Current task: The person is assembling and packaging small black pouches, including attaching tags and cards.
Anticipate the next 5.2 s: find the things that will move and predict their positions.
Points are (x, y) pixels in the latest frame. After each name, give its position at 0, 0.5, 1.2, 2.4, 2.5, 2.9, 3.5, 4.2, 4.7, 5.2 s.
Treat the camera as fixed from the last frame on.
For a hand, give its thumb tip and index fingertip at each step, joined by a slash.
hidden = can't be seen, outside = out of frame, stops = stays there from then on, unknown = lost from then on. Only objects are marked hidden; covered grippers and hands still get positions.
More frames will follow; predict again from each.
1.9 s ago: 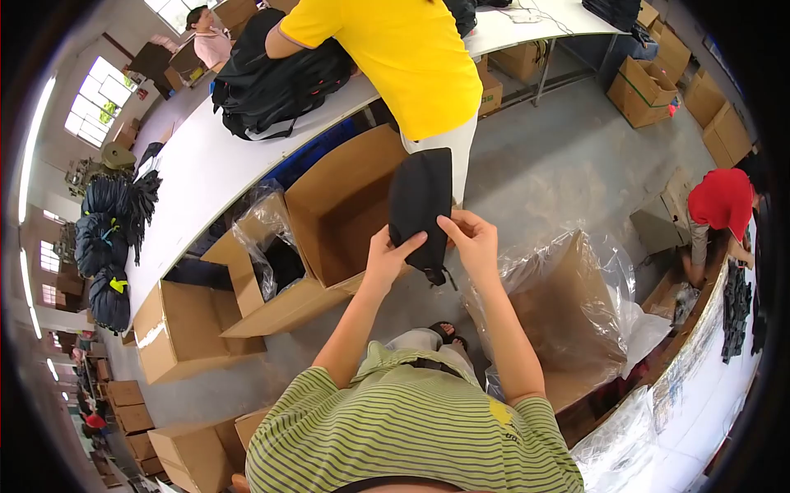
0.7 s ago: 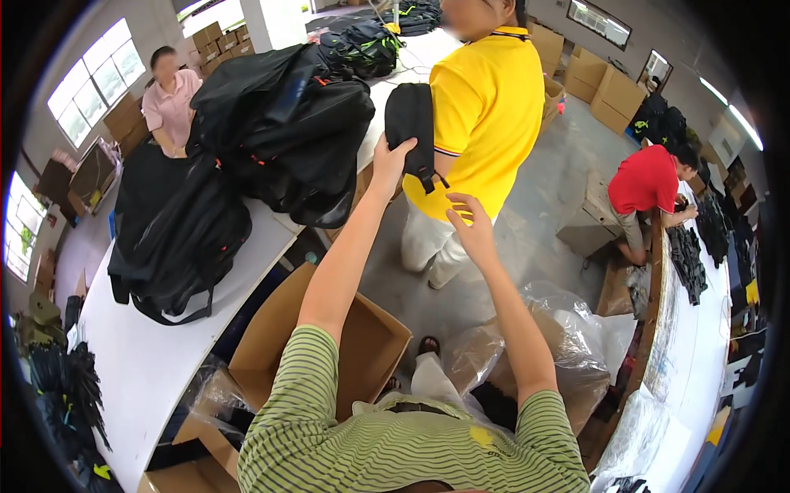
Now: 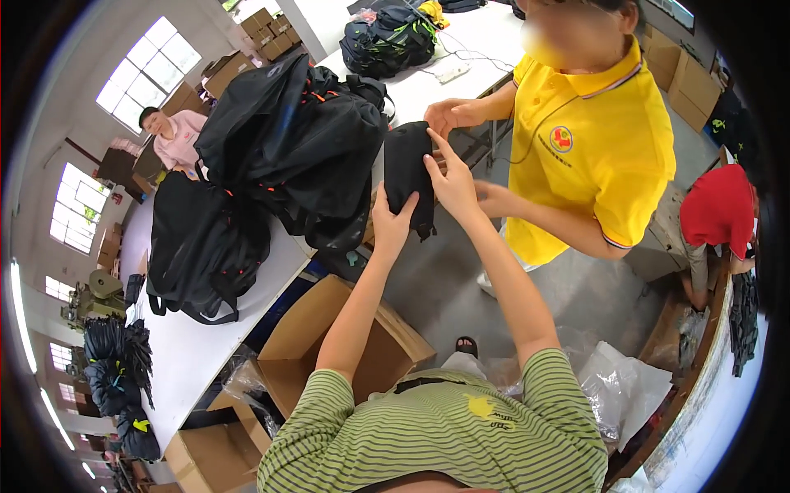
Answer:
black zip pouch: (409, 175) (434, 191) hidden hidden hidden hidden hidden hidden hidden hidden
left hand: (416, 192)/(402, 178) (440, 198)/(430, 183) (460, 378)/(463, 374) outside outside outside outside outside outside outside
right hand: (426, 159)/(430, 132) (468, 308)/(475, 289) outside outside outside outside outside outside outside outside

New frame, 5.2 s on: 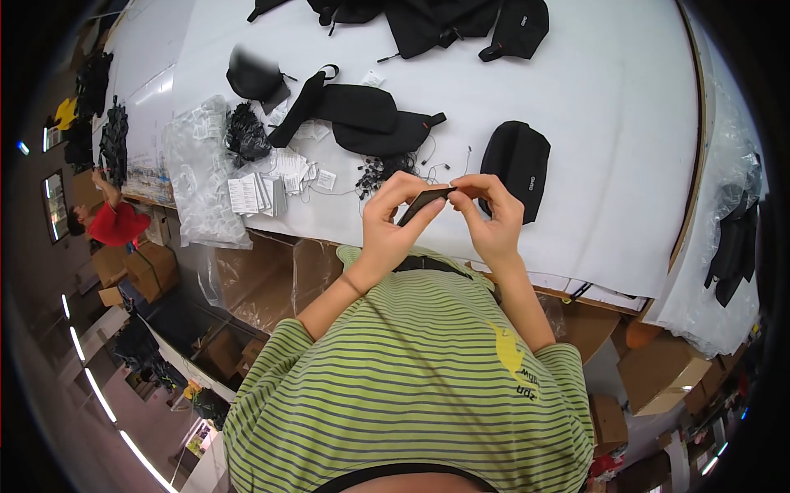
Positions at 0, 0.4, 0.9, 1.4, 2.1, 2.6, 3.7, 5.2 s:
black zip pouch with logo: (385, 137) (385, 137) (385, 137) (375, 142) (373, 191) (361, 223) (391, 222) (405, 272)
black and white hang tag cards: (425, 203) (429, 210) (446, 233) (469, 191) (388, 231) (411, 216) (437, 236) hidden
thin black tag string: (458, 182) (458, 192) (452, 200) (482, 204) (385, 225) (398, 251) (419, 253) hidden
left hand: (439, 204)/(440, 188) (444, 211)/(449, 196) (443, 190)/(442, 195) (428, 131)/(427, 122) (378, 229)/(377, 223) (386, 255)/(388, 250) (399, 217)/(411, 212) (389, 291)/(387, 283)
right hand: (453, 192)/(457, 184) (457, 194)/(466, 190) (455, 199)/(461, 202) (476, 206)/(475, 207) (394, 233)/(397, 228) (421, 250)/(424, 244) (427, 249)/(434, 255) (444, 259)/(440, 237)

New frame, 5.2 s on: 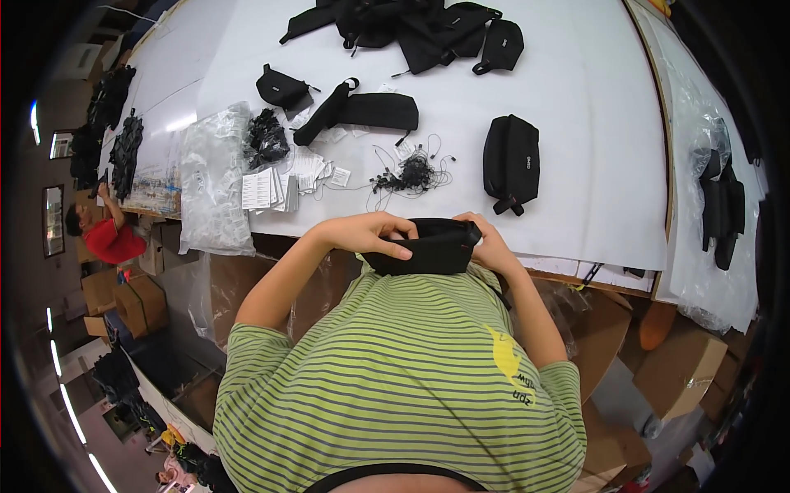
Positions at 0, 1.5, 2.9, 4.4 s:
black zip pouch with logo: (422, 248) (427, 255) (437, 224) (443, 212)
left hand: (409, 258)/(405, 256) (408, 275)/(405, 261) (348, 172)/(341, 168) (456, 179)/(459, 181)
right hand: (457, 245)/(451, 224) (521, 178)/(505, 192) (463, 245)/(471, 236) (488, 184)/(495, 179)

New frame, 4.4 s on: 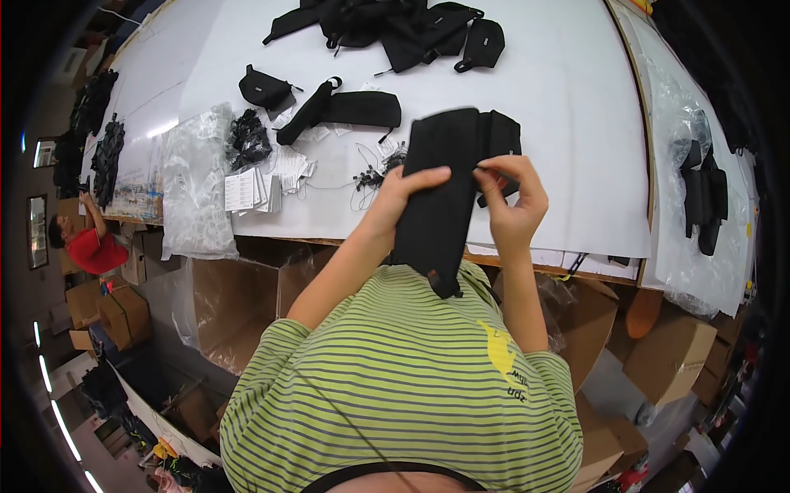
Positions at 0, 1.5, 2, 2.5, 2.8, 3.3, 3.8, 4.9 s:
black zip pouch with logo: (437, 197) (412, 152) (442, 195) (460, 209) (528, 155) (528, 156) (527, 163) (527, 163)
thin black tag string: hidden hidden hidden hidden hidden hidden (382, 191) (353, 192)
left hand: (445, 170)/(447, 173) (397, 151)/(402, 141) (403, 174)/(411, 155) (383, 174)/(392, 180) (353, 194)/(344, 190) (354, 197)/(347, 196) (373, 187)/(370, 184) (349, 195)/(346, 187)
right hand: (477, 174)/(484, 169) (447, 214)/(454, 159) (486, 201)/(488, 172) (510, 189)/(509, 185) (523, 190)/(522, 169) (508, 202)/(512, 179) (395, 181)/(388, 174) (353, 199)/(358, 204)

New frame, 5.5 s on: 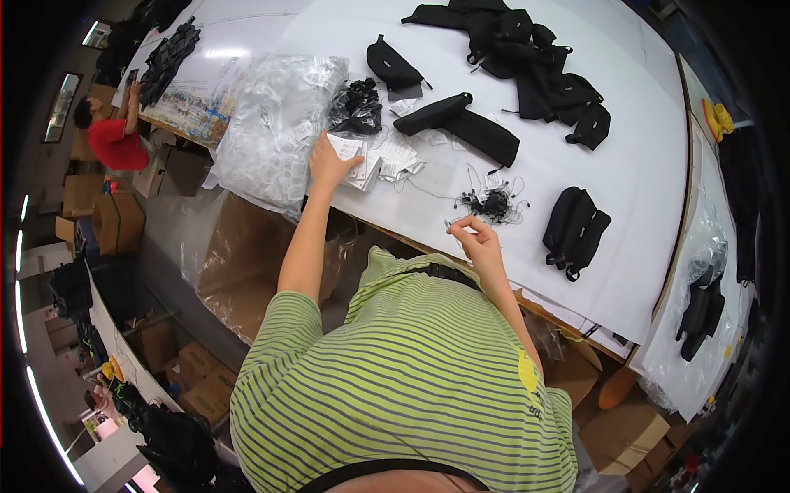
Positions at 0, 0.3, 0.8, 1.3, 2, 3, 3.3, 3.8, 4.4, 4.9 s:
black and white hang tag cards: (347, 153) (357, 137) (368, 137) (403, 157) (477, 270) (469, 278) (468, 278) (489, 258) (478, 247) (455, 249)
thin black tag string: (449, 227) (455, 228) (455, 231) (464, 221) (477, 234) (469, 241) (465, 241) (494, 223) (483, 226) (480, 222)
left hand: (359, 157)/(321, 131) (372, 151)/(352, 121) (387, 146)/(371, 120) (424, 175)/(391, 128) (462, 233)/(463, 224) (453, 247)/(456, 237) (452, 243)/(454, 237) (465, 237)/(475, 229) (467, 242)/(479, 220) (465, 230)/(472, 221)
right hand: (454, 228)/(452, 231) (459, 229)/(456, 232) (459, 232)/(456, 233) (465, 218)/(461, 220) (485, 242)/(492, 244) (474, 251)/(480, 252) (473, 252)/(478, 252) (496, 227)/(498, 231) (482, 237)/(486, 240) (480, 227)/(479, 226)

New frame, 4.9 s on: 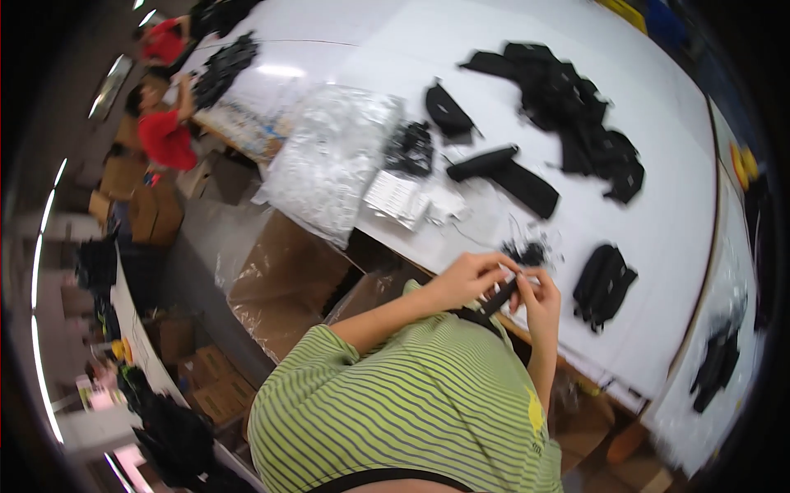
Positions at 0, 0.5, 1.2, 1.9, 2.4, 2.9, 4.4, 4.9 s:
black zip pouch: (527, 187) (527, 187) (524, 187) (518, 243) (525, 245) (525, 249) (516, 286) (516, 267)
black and white hang tag cards: (499, 297) (508, 272) (507, 265) (510, 280) (541, 259) (540, 284) (542, 285) (536, 261)
thin black tag string: (518, 272) (531, 272) (523, 265) (514, 266) (531, 271) (534, 277) (537, 271) (541, 264)
left hand: (505, 279)/(512, 271) (496, 205)/(492, 187) (491, 181)/(486, 172) (508, 261)/(508, 256) (520, 259)/(519, 261) (531, 275)/(528, 278) (535, 278)/(530, 272) (531, 260)/(539, 262)
right hand: (518, 277)/(517, 276) (539, 268)/(533, 270) (525, 265)/(521, 265) (515, 271)/(518, 268) (545, 280)/(551, 276) (554, 283)/(554, 282) (543, 274)/(541, 284) (553, 253)/(547, 266)

